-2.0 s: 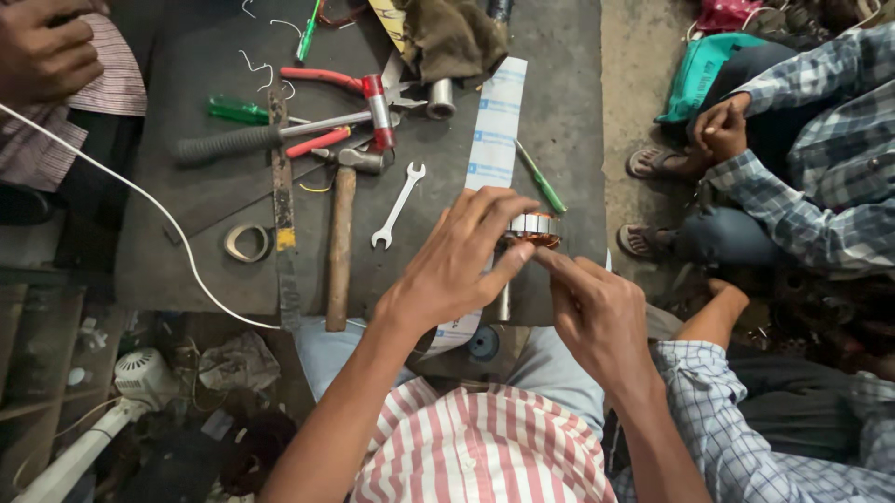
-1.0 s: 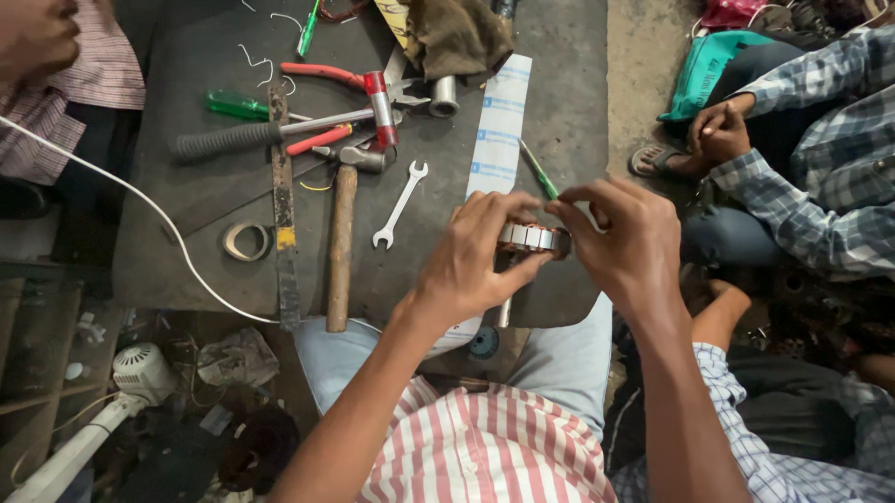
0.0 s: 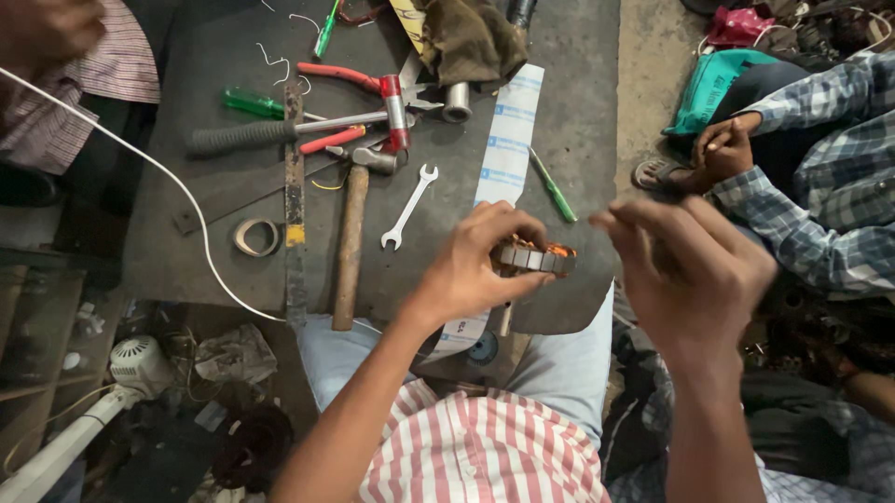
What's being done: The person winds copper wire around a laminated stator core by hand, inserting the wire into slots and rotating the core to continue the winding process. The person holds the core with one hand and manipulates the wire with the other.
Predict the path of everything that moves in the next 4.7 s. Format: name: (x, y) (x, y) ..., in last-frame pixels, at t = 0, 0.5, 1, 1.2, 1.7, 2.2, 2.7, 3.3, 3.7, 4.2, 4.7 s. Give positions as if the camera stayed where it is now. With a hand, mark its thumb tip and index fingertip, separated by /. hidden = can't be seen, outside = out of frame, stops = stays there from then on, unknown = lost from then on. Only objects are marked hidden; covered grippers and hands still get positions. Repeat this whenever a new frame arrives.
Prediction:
stator core with copper windings: (534, 258) (534, 236) (531, 242) (529, 249) (537, 259) (527, 257) (528, 247) stops
left hand: (542, 278)/(536, 239) (540, 255)/(530, 217) (536, 267)/(521, 216) (545, 271)/(530, 224) (552, 284)/(541, 235) (552, 276)/(546, 224) (549, 266)/(536, 226) (546, 267)/(530, 220) (540, 274)/(535, 224) (544, 263)/(537, 227) (540, 262)/(534, 224)
right hand: (601, 217)/(623, 214) (556, 343)/(556, 323) (588, 310)/(592, 302) (604, 275)/(609, 269) (582, 204)/(585, 195) (552, 199)/(542, 185) (570, 206)/(563, 196) (564, 301)/(564, 283) (551, 317)/(536, 292) (601, 267)/(597, 252) (578, 229)/(591, 217)

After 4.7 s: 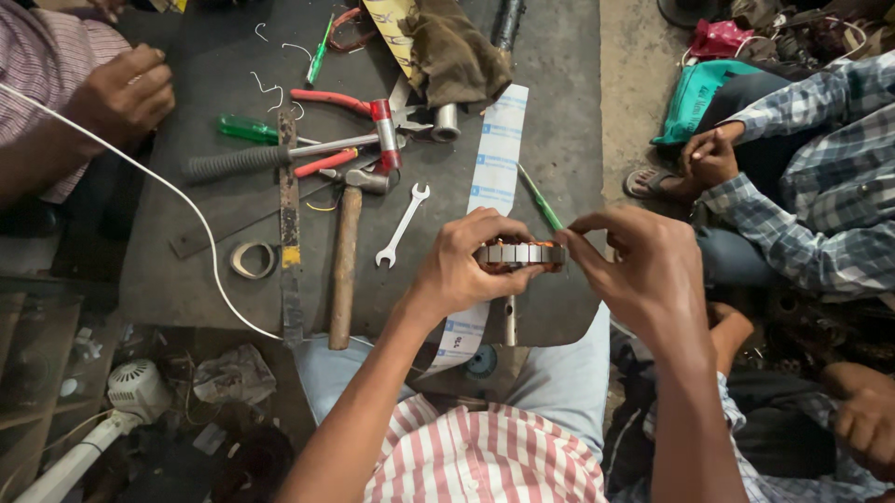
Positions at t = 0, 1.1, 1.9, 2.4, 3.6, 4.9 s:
stator core with copper windings: (519, 254) (516, 263) (515, 254) (515, 256) (514, 261) (516, 287)
left hand: (530, 271)/(522, 235) (529, 285)/(517, 235) (525, 280)/(515, 239) (531, 275)/(522, 238) (529, 281)/(522, 246) (530, 318)/(531, 275)
right hand: (565, 238)/(577, 225) (524, 206)/(533, 195) (549, 313)/(547, 297) (572, 300)/(559, 278) (548, 236)/(556, 228) (541, 293)/(552, 265)

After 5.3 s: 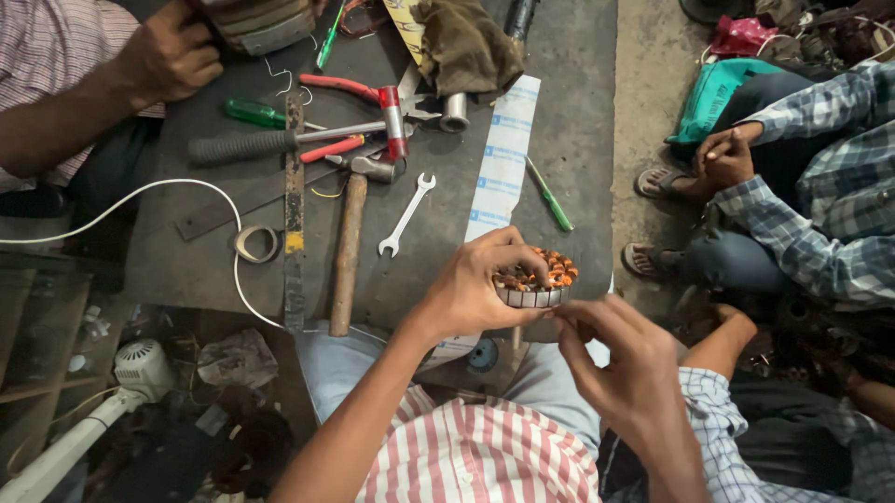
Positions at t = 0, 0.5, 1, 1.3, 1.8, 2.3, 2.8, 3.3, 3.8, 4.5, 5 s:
stator core with copper windings: (533, 284) (534, 287) (535, 267) (538, 251) (539, 246) (539, 252) (536, 249) (535, 253) (533, 249) (533, 256) (525, 251)
left hand: (541, 312)/(540, 273) (546, 320)/(543, 281) (546, 290)/(545, 252) (535, 273)/(536, 231) (543, 264)/(539, 225) (541, 269)/(539, 231) (540, 264)/(535, 230) (539, 268)/(537, 233) (544, 274)/(535, 237) (549, 277)/(549, 232) (538, 268)/(531, 228)
right hand: (564, 329)/(562, 307) (577, 319)/(579, 310) (563, 335)/(555, 302) (566, 319)/(553, 281) (577, 294)/(569, 267) (577, 259)/(584, 246) (613, 335)/(609, 329) (577, 295)/(581, 276) (564, 224)/(568, 214) (554, 201)/(566, 201) (578, 245)/(586, 236)

